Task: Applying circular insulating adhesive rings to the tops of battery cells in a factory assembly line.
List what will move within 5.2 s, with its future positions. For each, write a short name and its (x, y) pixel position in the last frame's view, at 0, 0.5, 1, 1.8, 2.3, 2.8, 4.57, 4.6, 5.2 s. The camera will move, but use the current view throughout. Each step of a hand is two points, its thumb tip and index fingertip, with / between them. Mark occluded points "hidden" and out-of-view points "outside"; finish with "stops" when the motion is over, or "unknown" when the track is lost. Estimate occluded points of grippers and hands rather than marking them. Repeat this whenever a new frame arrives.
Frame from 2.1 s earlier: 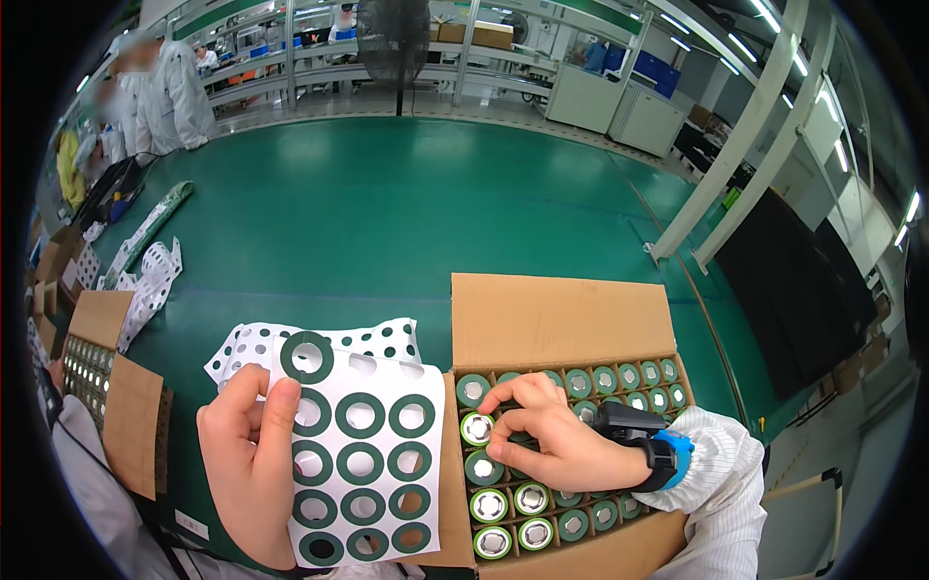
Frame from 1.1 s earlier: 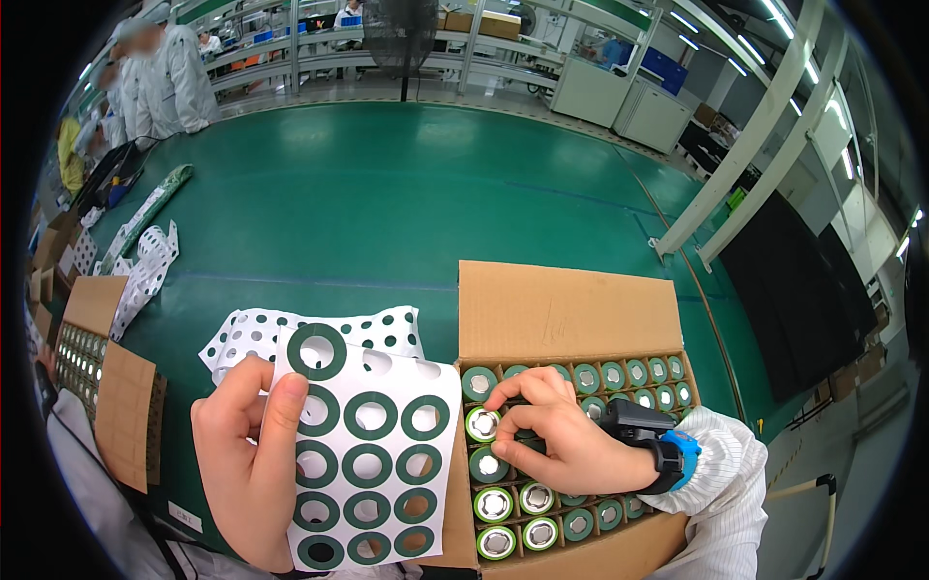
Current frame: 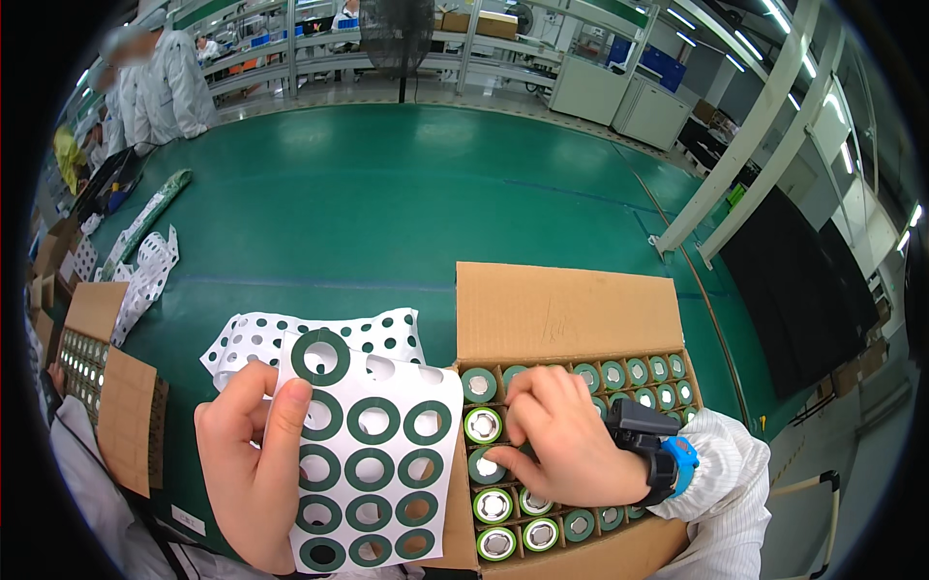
white sheet of green ring stickers: (372, 461) (380, 472) (469, 511) (351, 451) (361, 456) (362, 457) (375, 461) stops
green adhesive insulating ring: (321, 357) (335, 365) (480, 427) (480, 425) (481, 426) (482, 427) hidden hidden (485, 425)
green adhesive insulating ring: (427, 422) (439, 436) (535, 513) (400, 402) (417, 409) (419, 412) (430, 416) stops
green adhesive insulating ring: (373, 420) (384, 430) (491, 494) (344, 402) (359, 408) (362, 410) (376, 414) stops
green adhesive insulating ring: (319, 415) (329, 421) (444, 469) (290, 400) (303, 404) (305, 406) (320, 408) stops
green adhesive insulating ring: (421, 468) (429, 482) (505, 547) (404, 453) (416, 459) (418, 461) (428, 465) stops
left hand: (298, 381)/(285, 415) (314, 402)/(301, 404) (451, 449)/(409, 473) (259, 366)/(257, 420) (273, 368)/(268, 421) (278, 372)/(273, 425) (299, 384)/(297, 413) (300, 383)/(297, 411) (309, 377)/(310, 399)
right hand: (506, 449)/(521, 440) (507, 496)/(498, 484) (525, 423)/(517, 397) (488, 416)/(500, 415) (490, 418)/(501, 418) (492, 417)/(501, 417) (505, 442)/(491, 432) (504, 442)/(489, 433) (537, 454)/(510, 449)

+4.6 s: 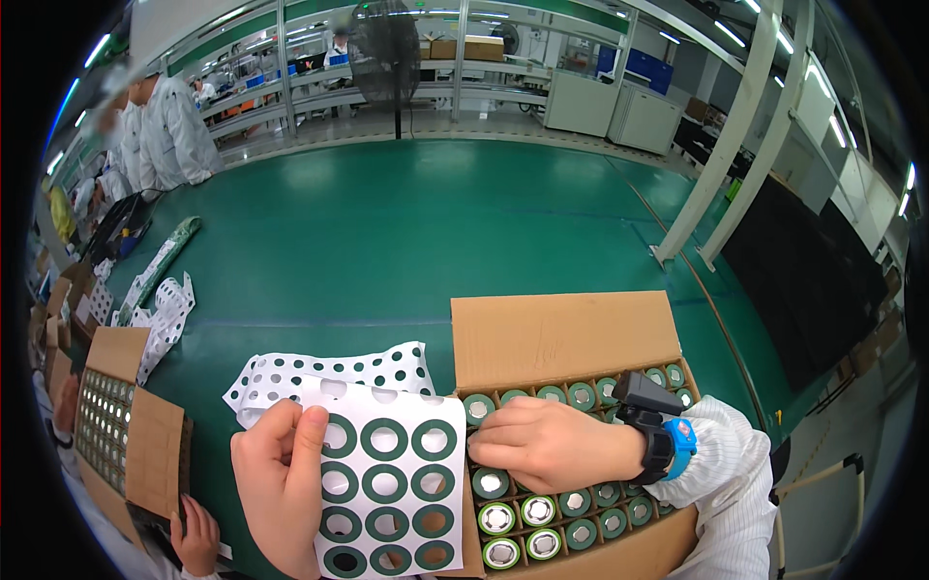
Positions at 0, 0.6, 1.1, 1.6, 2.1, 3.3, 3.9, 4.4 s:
white sheet of green ring stickers: (385, 480) (390, 479) (402, 488) (459, 508) (468, 516) (393, 491) (400, 494) (404, 496)
green adhesive insulating ring: (433, 438) (437, 441) (449, 453) (517, 476) (524, 464) (542, 502) (529, 513) (531, 513)
green adhesive insulating ring: (383, 438) (387, 438) (395, 453) (467, 472) (481, 465) (373, 418) (389, 423) (393, 426)
green adhesive insulating ring: (334, 435) (336, 434) (343, 453) (415, 463) (430, 461) (322, 420) (338, 423) (342, 426)
green adhesive insulating ring: (431, 481) (437, 484) (449, 486) (505, 510) (513, 500) (430, 462) (445, 467) (447, 469)
left hand: (314, 415)/(314, 439) (321, 409)/(324, 428) (324, 424)/(301, 393) (395, 437)/(379, 474) (420, 450)/(409, 470) (307, 409)/(304, 458) (327, 415)/(311, 459) (330, 418)/(314, 462)
right hand: (505, 459)/(489, 451) (538, 469)/(510, 465) (529, 461)/(507, 455) (528, 496)/(518, 437) (538, 451)/(538, 438) (554, 484)/(560, 478) (533, 499)/(547, 496) (537, 496)/(549, 495)

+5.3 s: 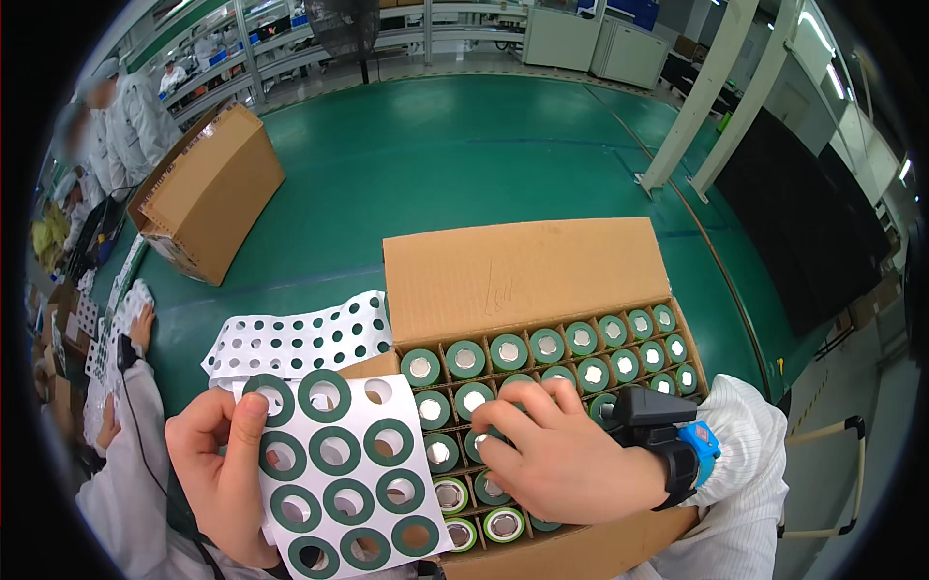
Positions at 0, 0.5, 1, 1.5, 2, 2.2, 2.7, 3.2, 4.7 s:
white sheet of green ring stickers: (341, 473) (358, 490) (426, 526) (283, 472) (309, 474) (315, 472) (311, 477) (319, 471) outside
green adhesive insulating ring: (324, 396) (344, 414) (454, 484) (434, 488) (444, 497) stops
green adhesive insulating ring: (269, 400) (289, 414) (395, 460) (211, 408) (233, 401) (239, 397) (236, 403) (245, 396) outside
green adhesive insulating ring: (388, 442) (408, 463) (481, 530) (313, 430) (340, 431) (347, 429) (344, 436) (353, 431) outside
left hand: (248, 390)/(247, 436) (273, 409)/(271, 450) (391, 460)/(352, 491) (198, 410)/(203, 427) (212, 400)/(208, 417) (219, 398)/(215, 411) (219, 397)/(222, 448) (230, 390)/(231, 436) outside
right hand: (499, 476)/(501, 459) (517, 529)/(511, 517) (475, 465)/(471, 442) (441, 474)/(457, 463) (454, 480)/(474, 476) (452, 479)/(473, 475) (455, 481)/(473, 475) (458, 479)/(476, 475) outside

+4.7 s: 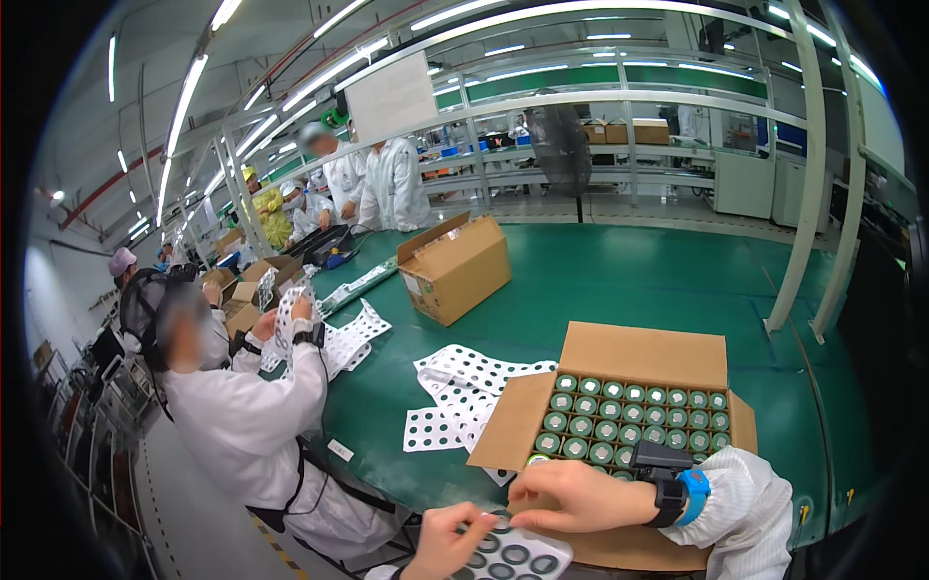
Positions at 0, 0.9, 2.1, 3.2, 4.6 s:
white sheet of green ring stickers: (508, 555) (576, 556) (580, 549) (581, 548) (547, 529)
green adhesive insulating ring: (501, 521) (568, 467) stops
left hand: (495, 513)/(486, 526) (558, 533)/(538, 542) (554, 532)/(531, 549) (556, 531)/(531, 548) (514, 484)/(493, 509)
right hand: (518, 519)/(520, 501) (572, 463)/(582, 466) (573, 464)/(579, 469) (571, 472)/(577, 469) (549, 518)/(544, 489)

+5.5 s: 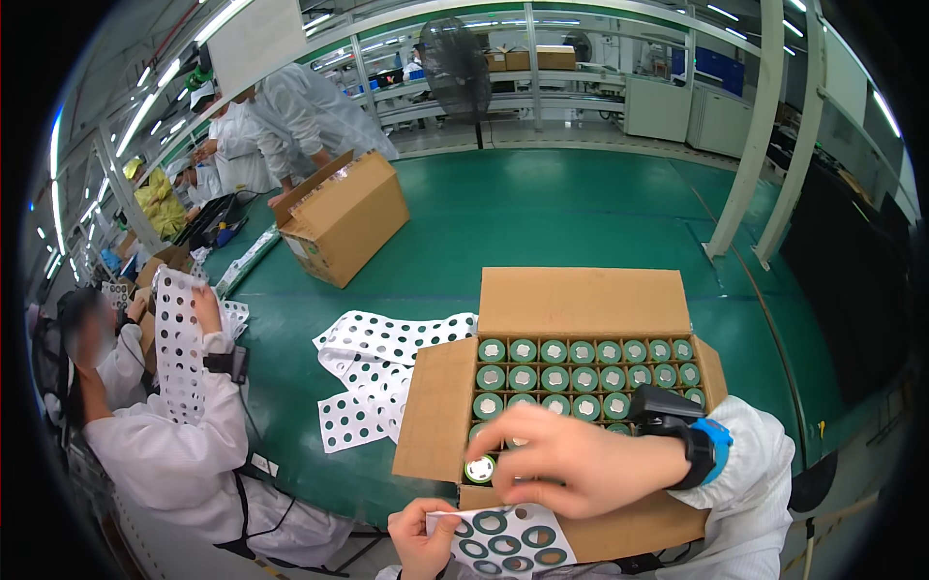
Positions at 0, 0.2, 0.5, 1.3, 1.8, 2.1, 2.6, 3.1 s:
white sheet of green ring stickers: (511, 542) (527, 549) (533, 542) (534, 540) (536, 541) (534, 537) (333, 528) (344, 374)
left hand: (457, 511)/(454, 513) (489, 530)/(477, 527) (502, 534)/(484, 531) (506, 539)/(488, 534) (506, 542)/(488, 536) (502, 536)/(484, 531) (243, 521)/(252, 520) (326, 441)/(294, 427)
right hand: (513, 500)/(513, 491) (482, 443)/(489, 436) (480, 458)/(490, 459) (483, 460)/(493, 462) (484, 459)/(494, 459) (485, 463)/(486, 456) (498, 473)/(500, 464) (494, 495)/(494, 462)

